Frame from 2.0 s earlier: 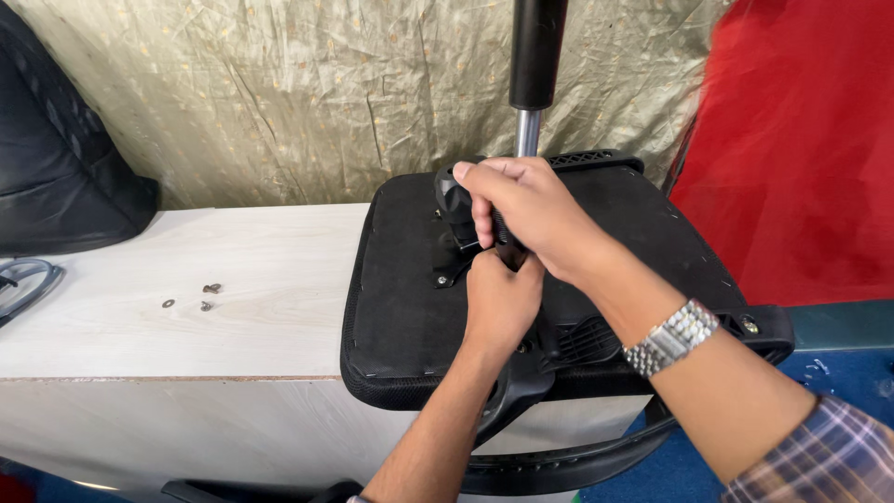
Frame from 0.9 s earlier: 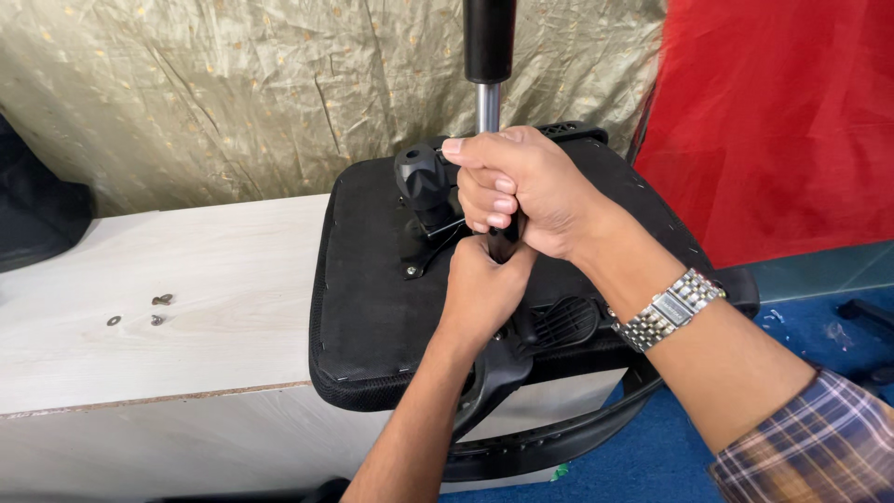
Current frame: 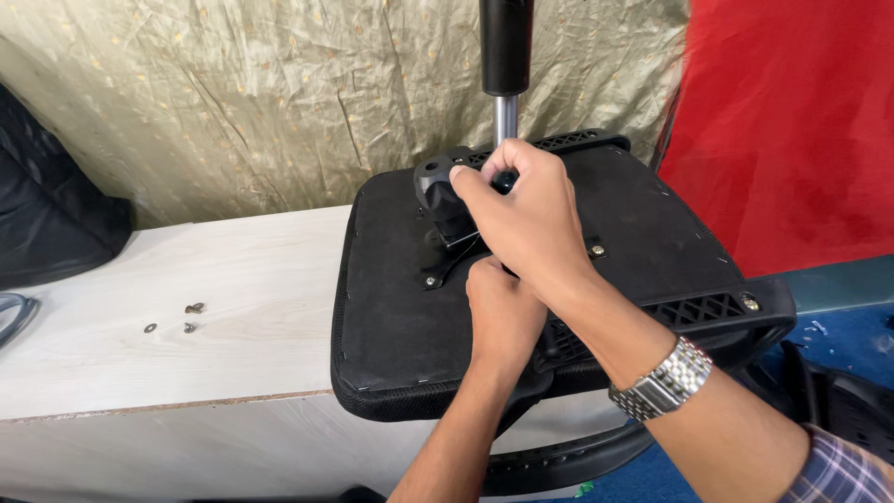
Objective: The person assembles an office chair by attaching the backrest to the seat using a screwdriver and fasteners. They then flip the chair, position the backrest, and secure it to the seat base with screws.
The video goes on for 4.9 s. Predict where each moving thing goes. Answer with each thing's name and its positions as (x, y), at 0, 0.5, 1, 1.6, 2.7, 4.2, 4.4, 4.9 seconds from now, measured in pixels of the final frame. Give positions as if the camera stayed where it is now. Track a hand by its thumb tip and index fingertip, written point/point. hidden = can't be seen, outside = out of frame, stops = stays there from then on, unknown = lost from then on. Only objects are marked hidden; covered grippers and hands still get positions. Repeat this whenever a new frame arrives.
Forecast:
left hand: (547, 257)/(536, 284) (540, 261)/(536, 280) (540, 260)/(532, 293) (533, 257)/(526, 284) (546, 260)/(536, 296) (541, 264)/(524, 296) stops
right hand: (464, 169)/(488, 202) (458, 187)/(481, 211) (470, 152)/(491, 195) (467, 141)/(472, 192) (482, 154)/(488, 197) (465, 181)/(497, 213) (474, 169)/(486, 208) (467, 157)/(475, 194)

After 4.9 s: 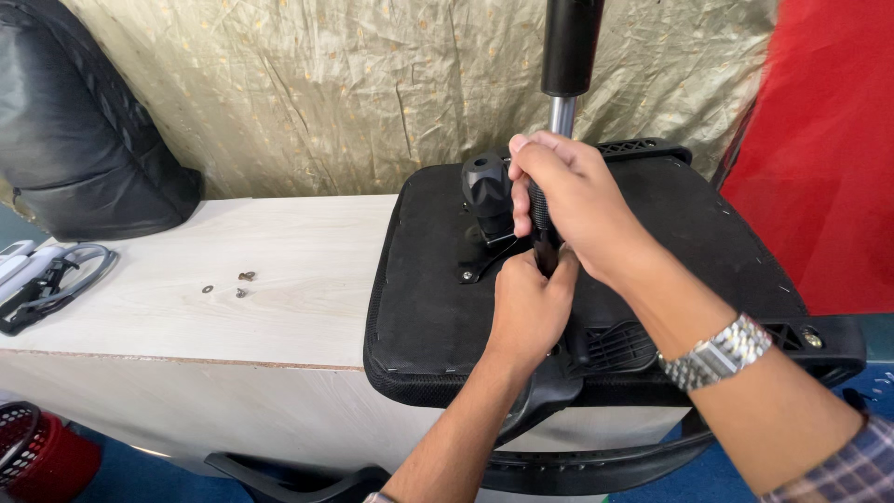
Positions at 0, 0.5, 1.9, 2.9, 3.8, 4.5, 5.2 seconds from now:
right hand: (518, 144)/(523, 181) (512, 124)/(531, 186) (513, 144)/(552, 190) (520, 138)/(553, 192) (514, 145)/(524, 191) (520, 135)/(530, 188) (499, 153)/(540, 189)

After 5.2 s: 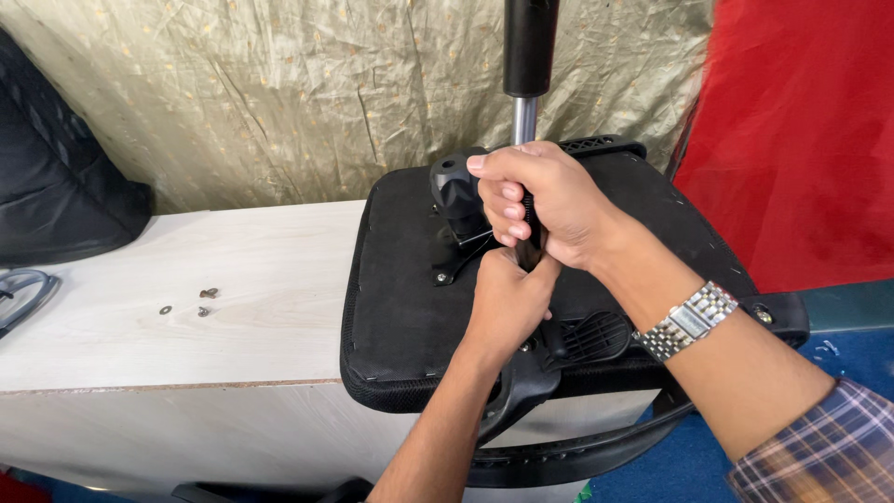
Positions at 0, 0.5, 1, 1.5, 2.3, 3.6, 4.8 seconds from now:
right hand: (473, 157)/(516, 190) (480, 145)/(502, 192) (477, 155)/(491, 198) (490, 141)/(494, 185) (507, 139)/(515, 182) (493, 141)/(498, 188) (474, 159)/(494, 192)

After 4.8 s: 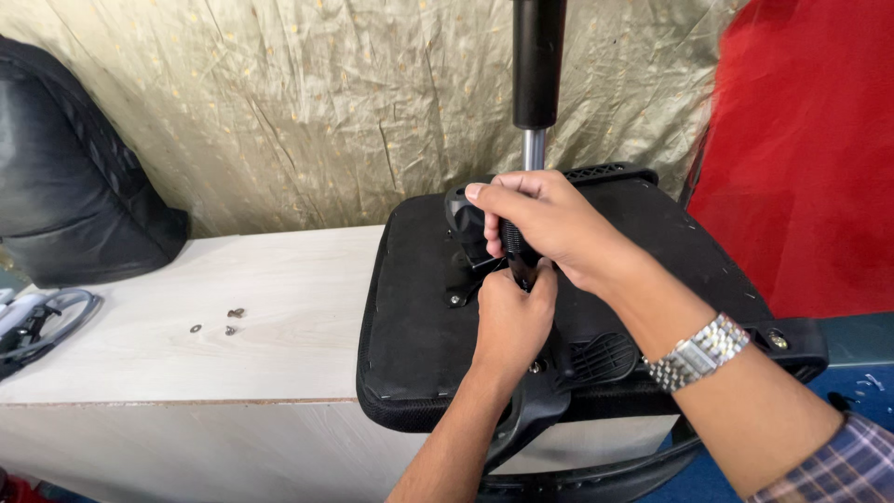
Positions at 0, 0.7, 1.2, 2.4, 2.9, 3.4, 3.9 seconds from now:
black-handled screwdriver: (518, 261) (518, 283) (508, 265) (522, 272) (535, 274) (533, 281) (514, 275)
left hand: (550, 267)/(546, 302) (552, 282)/(543, 320) (544, 281)/(536, 293) (548, 273)/(546, 309) (563, 278)/(559, 299) (540, 354)/(526, 334) (535, 368)/(526, 354)
right hand: (478, 187)/(496, 217) (479, 183)/(485, 229) (471, 185)/(481, 216) (503, 179)/(505, 213) (512, 186)/(510, 208) (506, 211)/(503, 196) (486, 204)/(472, 201)

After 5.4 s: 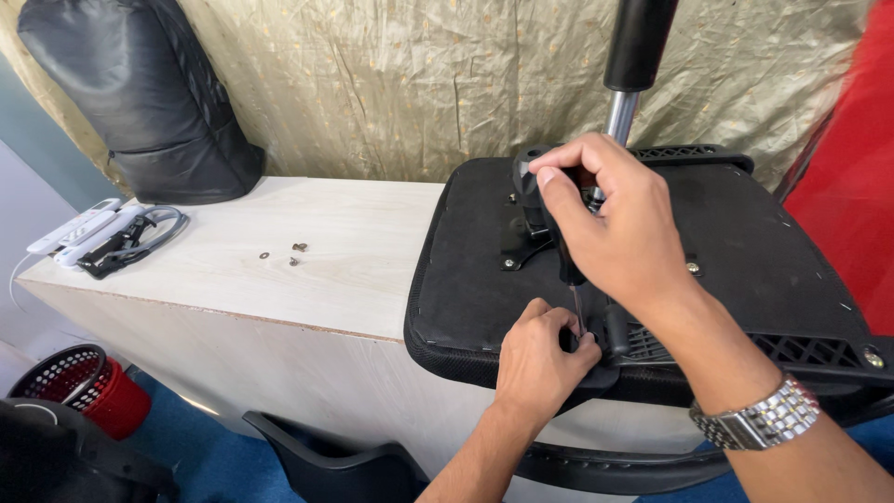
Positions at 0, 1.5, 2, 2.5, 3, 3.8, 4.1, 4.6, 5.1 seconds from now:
black-handled screwdriver: (568, 254) (569, 251) (574, 250) (591, 247) (590, 246) (583, 245) (581, 240) (591, 241) (591, 239)
right hand: (547, 173)/(543, 169) (536, 176)/(543, 165) (550, 174)/(549, 164) (574, 164)/(575, 154) (565, 177)/(570, 162) (554, 170)/(552, 159) (568, 166)/(553, 149) (583, 163)/(568, 152) (582, 163)/(574, 150)

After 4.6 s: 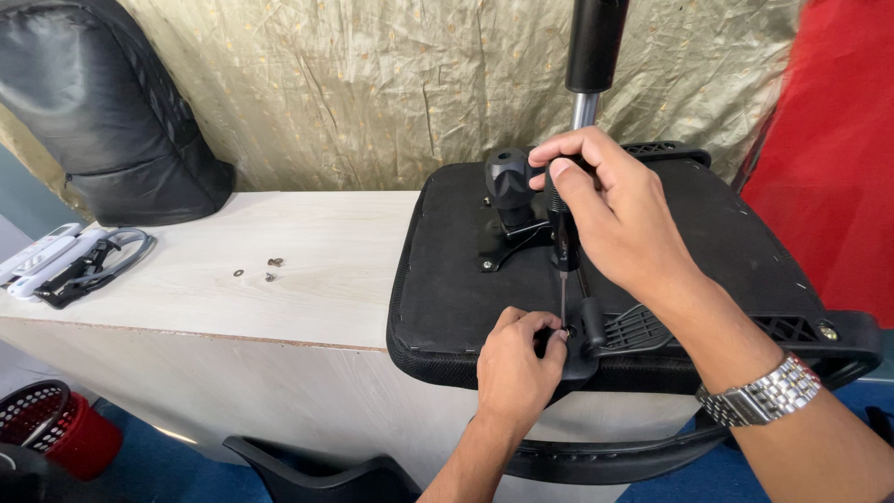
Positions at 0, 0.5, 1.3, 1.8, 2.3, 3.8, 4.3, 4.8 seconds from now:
black-handled screwdriver: (564, 243) (563, 241) (545, 247) (564, 241) (556, 250) (543, 251) (541, 254) (559, 246)
right hand: (552, 169)/(537, 158) (551, 169)/(543, 157) (532, 162)/(505, 167) (543, 140)/(539, 167) (527, 146)/(527, 193) (510, 174)/(498, 177) (498, 197)/(520, 173) (531, 179)/(534, 157)

